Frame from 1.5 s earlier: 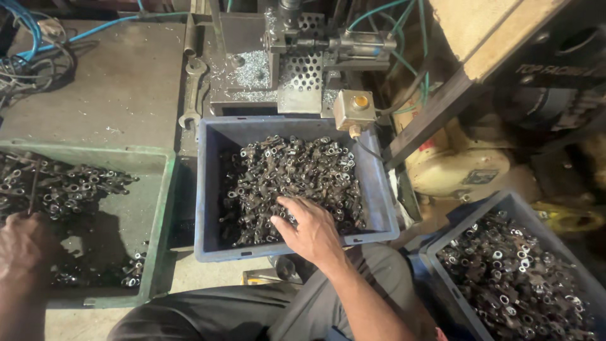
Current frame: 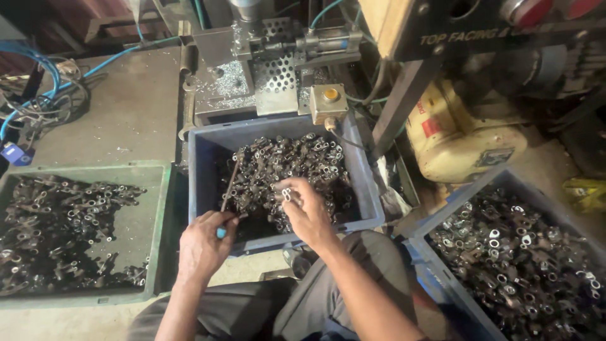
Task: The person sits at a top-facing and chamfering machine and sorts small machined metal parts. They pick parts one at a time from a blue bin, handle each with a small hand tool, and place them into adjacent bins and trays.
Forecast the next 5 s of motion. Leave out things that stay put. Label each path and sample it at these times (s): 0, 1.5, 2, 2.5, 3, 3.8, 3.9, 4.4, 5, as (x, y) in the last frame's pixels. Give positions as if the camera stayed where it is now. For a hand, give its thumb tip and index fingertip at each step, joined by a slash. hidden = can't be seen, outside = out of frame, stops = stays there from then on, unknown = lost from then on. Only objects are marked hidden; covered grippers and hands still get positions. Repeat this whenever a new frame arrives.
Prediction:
thin hand file with blue handle: (225, 201) (224, 66) (246, 60) (205, 166) (222, 164) (224, 157) (222, 159) (222, 162) (222, 155)
small metal rocker arm: (283, 193) (279, 192) (268, 199) (271, 192) (267, 128) (261, 49) (256, 43) stops
left hand: (234, 220)/(233, 216) (216, 77)/(224, 59) (230, 67)/(227, 67) (216, 167)/(211, 157) (224, 167)/(222, 156) (225, 167)/(222, 155) stops
right hand: (285, 200)/(281, 184) (272, 204)/(275, 186) (269, 207)/(270, 200) (279, 199)/(275, 194) (290, 128)/(287, 120) (281, 50)/(281, 44) (284, 66)/(289, 54) (331, 102)/(344, 91) (272, 205)/(277, 180)

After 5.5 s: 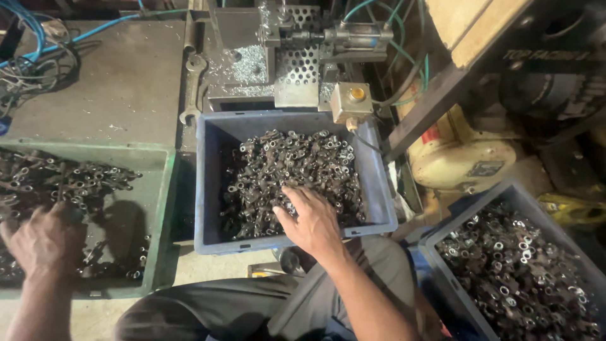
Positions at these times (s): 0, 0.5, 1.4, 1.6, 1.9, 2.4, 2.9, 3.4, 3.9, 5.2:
thin hand file with blue handle: (61, 204) (73, 210) (75, 222) (78, 219) (98, 226) (241, 198) (225, 118) (273, 54) (219, 69) (222, 155)
small metal rocker arm: hidden hidden hidden hidden (139, 217) (284, 205) (299, 193) (292, 200) (292, 188) (299, 184)
left hand: (74, 213)/(76, 210) (105, 237)/(94, 244) (113, 250)/(101, 254) (114, 243)/(97, 243) (133, 220)/(135, 212) (266, 198)/(269, 196) (236, 113)/(234, 106) (256, 53)/(253, 55) (236, 83)/(237, 73) (228, 160)/(225, 148)
right hand: (277, 207)/(284, 187) (278, 210)/(285, 189) (275, 210)/(282, 189) (276, 210)/(282, 189) (274, 211)/(279, 188) (277, 214)/(279, 194) (283, 197)/(284, 186) (274, 207)/(280, 192) (280, 198)/(279, 182) (305, 188)/(300, 182)

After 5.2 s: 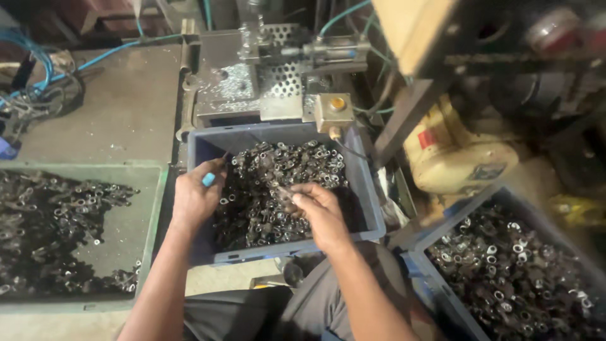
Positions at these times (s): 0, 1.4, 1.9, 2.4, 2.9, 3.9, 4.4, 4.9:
thin hand file with blue handle: (215, 170) (227, 156) (227, 155) (142, 191) (47, 215) (116, 224) (242, 208) (251, 201)
small metal rocker arm: (286, 194) (266, 51) stops
small metal rocker arm: hidden hidden hidden hidden hidden (162, 211) (266, 206) (273, 203)
left hand: (221, 174)/(219, 162) (229, 170)/(228, 156) (228, 167)/(228, 154) (152, 184)/(150, 175) (72, 226)/(79, 237) (143, 217)/(138, 207) (257, 207)/(258, 202) (263, 209)/(268, 207)
right hand: (297, 198)/(292, 192) (324, 91)/(332, 76) (322, 138)/(334, 123) (267, 216)/(275, 197) (265, 222)/(272, 203) (265, 219)/(272, 200) (274, 213)/(275, 195) (275, 212)/(277, 194)

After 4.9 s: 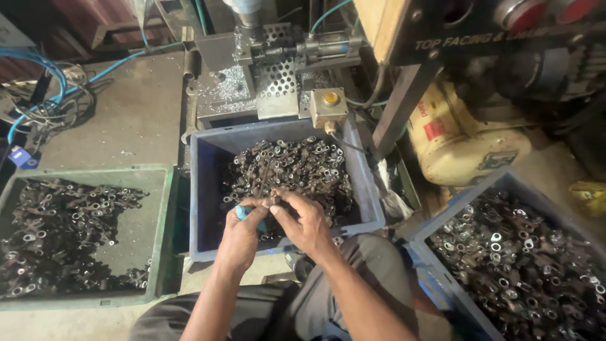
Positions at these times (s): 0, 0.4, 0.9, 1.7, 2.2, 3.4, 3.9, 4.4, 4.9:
thin hand file with blue handle: (253, 199) (234, 149) (241, 69) (205, 165) (229, 168) (233, 167) (232, 165) (129, 189) (108, 246)
small metal rocker arm: (273, 199) (299, 185) (295, 190) (292, 192) (268, 92) (257, 52) stops
left hand: (265, 206)/(270, 204) (241, 170)/(233, 145) (222, 73)/(223, 74) (216, 166)/(212, 157) (231, 170)/(229, 160) (231, 172)/(231, 159) (232, 166)/(231, 156) (135, 204)/(137, 194) (128, 261)/(120, 264)
right hand: (276, 208)/(277, 191) (297, 191)/(294, 182) (286, 201)/(282, 188) (301, 191)/(297, 186) (291, 88)/(290, 85) (283, 70)/(288, 59) (324, 121)/(339, 102) (276, 206)/(283, 186) (276, 208)/(282, 189)

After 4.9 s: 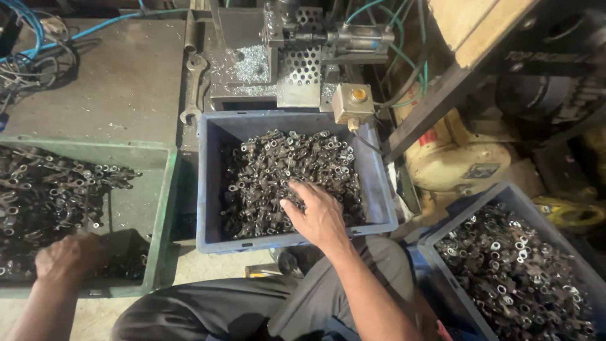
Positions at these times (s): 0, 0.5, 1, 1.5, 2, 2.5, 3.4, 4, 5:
thin hand file with blue handle: (84, 225) (89, 225) (87, 222) (78, 198) (287, 184) (261, 174) (260, 33) (224, 156) (242, 158)
small metal rocker arm: hidden hidden hidden (123, 225) (313, 188) (317, 185) (368, 165) (363, 160) (299, 35)
left hand: (107, 244)/(96, 246) (131, 236)/(109, 253) (124, 238)/(115, 245) (123, 219)/(115, 215) (300, 207)/(303, 194) (269, 204)/(256, 167) (262, 48)/(260, 41) (228, 160)/(223, 146) (239, 164)/(240, 148)
right hand: (284, 201)/(291, 182) (282, 201)/(288, 182) (282, 201)/(288, 183) (281, 200)/(286, 181) (310, 178)/(304, 186) (309, 184)/(306, 175) (352, 172)/(356, 169) (362, 166)/(362, 158) (310, 32)/(311, 34)

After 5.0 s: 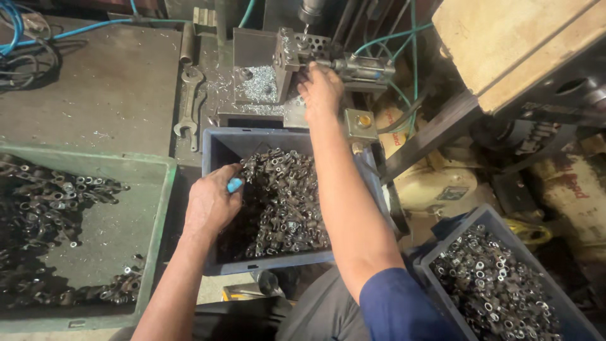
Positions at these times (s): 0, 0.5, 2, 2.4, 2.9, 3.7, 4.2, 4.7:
thin hand file with blue handle: (241, 176) (238, 176) (23, 235) (19, 235) (19, 235) (276, 172) (257, 86) (277, 72)
left hand: (238, 182)/(239, 167) (237, 182)/(238, 166) (55, 262)/(41, 264) (50, 277)/(36, 272) (43, 283)/(28, 268) (293, 203)/(291, 187) (246, 92)/(256, 79) (261, 71)/(268, 69)
right hand: (312, 60)/(312, 61) (352, 124)/(364, 113) (285, 227)/(291, 207) (285, 226)/(291, 207) (284, 226)/(290, 206) (288, 217)/(286, 206) (282, 218)/(284, 204) (283, 216)/(283, 210)

